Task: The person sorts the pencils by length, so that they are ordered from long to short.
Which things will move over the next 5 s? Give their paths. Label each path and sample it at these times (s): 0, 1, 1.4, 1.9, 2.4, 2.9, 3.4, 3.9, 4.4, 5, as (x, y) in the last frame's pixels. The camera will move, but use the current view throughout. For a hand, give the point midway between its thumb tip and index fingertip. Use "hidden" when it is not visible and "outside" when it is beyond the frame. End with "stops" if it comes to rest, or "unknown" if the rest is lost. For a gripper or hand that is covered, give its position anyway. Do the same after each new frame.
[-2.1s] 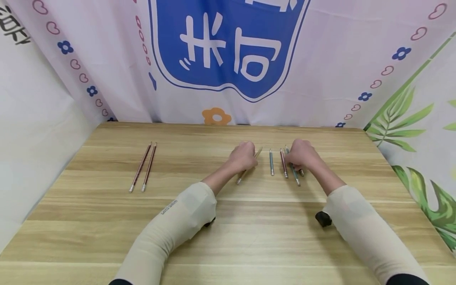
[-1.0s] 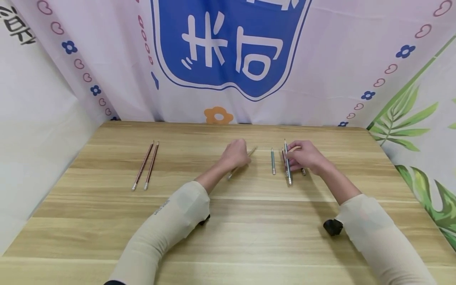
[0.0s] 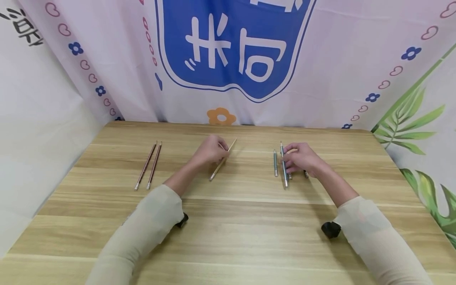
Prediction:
yellow wooden pencil: (223, 160) (203, 160) (193, 160) (183, 160) (173, 162) (165, 164) stops
long blue pencil: (284, 165) (277, 166) (275, 166) (273, 166) (272, 166) (268, 166) (263, 166) (260, 167) (256, 168) (252, 167)
left hand: (222, 154) (201, 152) (191, 149) (180, 150) (171, 152) (164, 156) (163, 158) stops
right hand: (276, 156) (269, 157) (267, 158) (265, 158) (263, 158) (260, 158) (254, 158) (252, 159) (247, 160) (243, 160)

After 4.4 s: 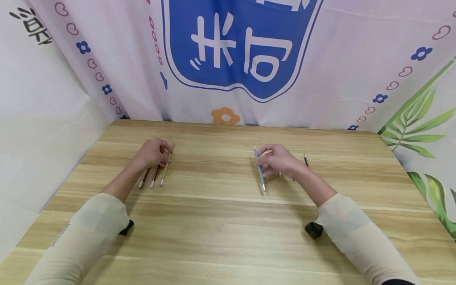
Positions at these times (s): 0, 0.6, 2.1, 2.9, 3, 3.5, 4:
long blue pencil: (259, 168) (255, 168) (234, 168) (226, 167) (223, 168) (215, 168) (210, 166)
right hand: (251, 160) (246, 160) (226, 161) (217, 160) (215, 160) (207, 160) (202, 159)

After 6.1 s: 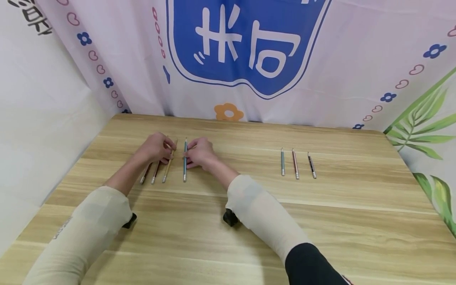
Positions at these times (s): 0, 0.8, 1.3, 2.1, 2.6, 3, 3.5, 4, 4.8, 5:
left hand: (168, 154) (169, 154) (169, 154) (169, 154) (169, 154) (169, 154) (170, 154) (172, 148) (195, 149) (200, 149)
right hand: (179, 152) (178, 152) (178, 153) (177, 154) (177, 151) (178, 153) (184, 155) (196, 156) (216, 158) (222, 157)

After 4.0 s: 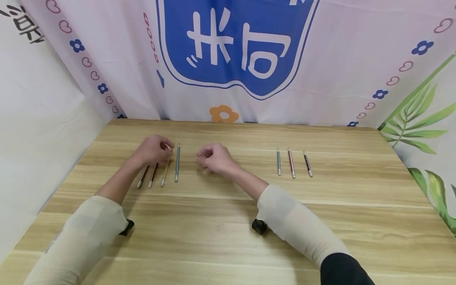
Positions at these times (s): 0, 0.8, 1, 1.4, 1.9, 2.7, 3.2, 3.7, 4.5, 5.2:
left hand: (167, 152) (191, 152) (195, 152) (205, 152) (220, 154) (243, 158) (258, 157) (274, 158) (287, 158) (290, 159)
right hand: (192, 158) (212, 160) (217, 159) (228, 158) (243, 157) (264, 155) (276, 153) (287, 151) (296, 149) (299, 148)

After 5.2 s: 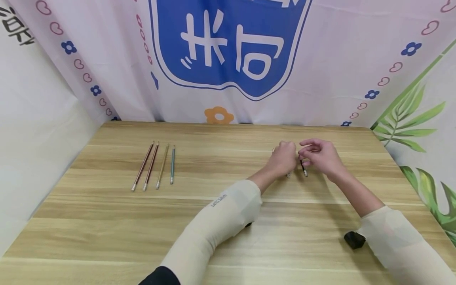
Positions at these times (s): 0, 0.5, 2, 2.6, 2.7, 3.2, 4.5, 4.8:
short red pencil: (287, 173) hidden (272, 155) (259, 154) (257, 154) (244, 154) (214, 156) (210, 156)
left hand: (285, 159) (287, 159) (271, 150) (259, 149) (257, 148) (244, 148) (214, 151) (210, 151)
right hand: (294, 148) (294, 149) (283, 151) (277, 150) (276, 150) (269, 154) stops

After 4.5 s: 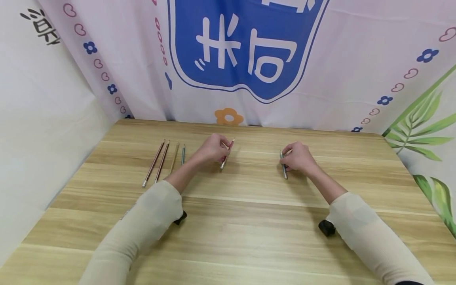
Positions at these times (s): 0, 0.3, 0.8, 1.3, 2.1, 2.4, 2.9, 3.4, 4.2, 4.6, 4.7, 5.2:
short red pencil: (227, 154) (223, 155) (216, 156) (211, 156) (200, 157) (195, 157) (193, 159) stops
short blue pencil: (284, 165) (284, 164) (282, 164) (281, 163) (274, 164) (272, 165) (270, 166) (266, 165) (265, 165) (261, 166) stops
left hand: (224, 151) (219, 151) (213, 150) (208, 150) (197, 153) (193, 154) (191, 156) stops
right hand: (275, 159) (275, 158) (273, 156) (272, 156) (266, 157) (263, 157) (261, 157) (258, 157) (256, 158) (253, 158) stops

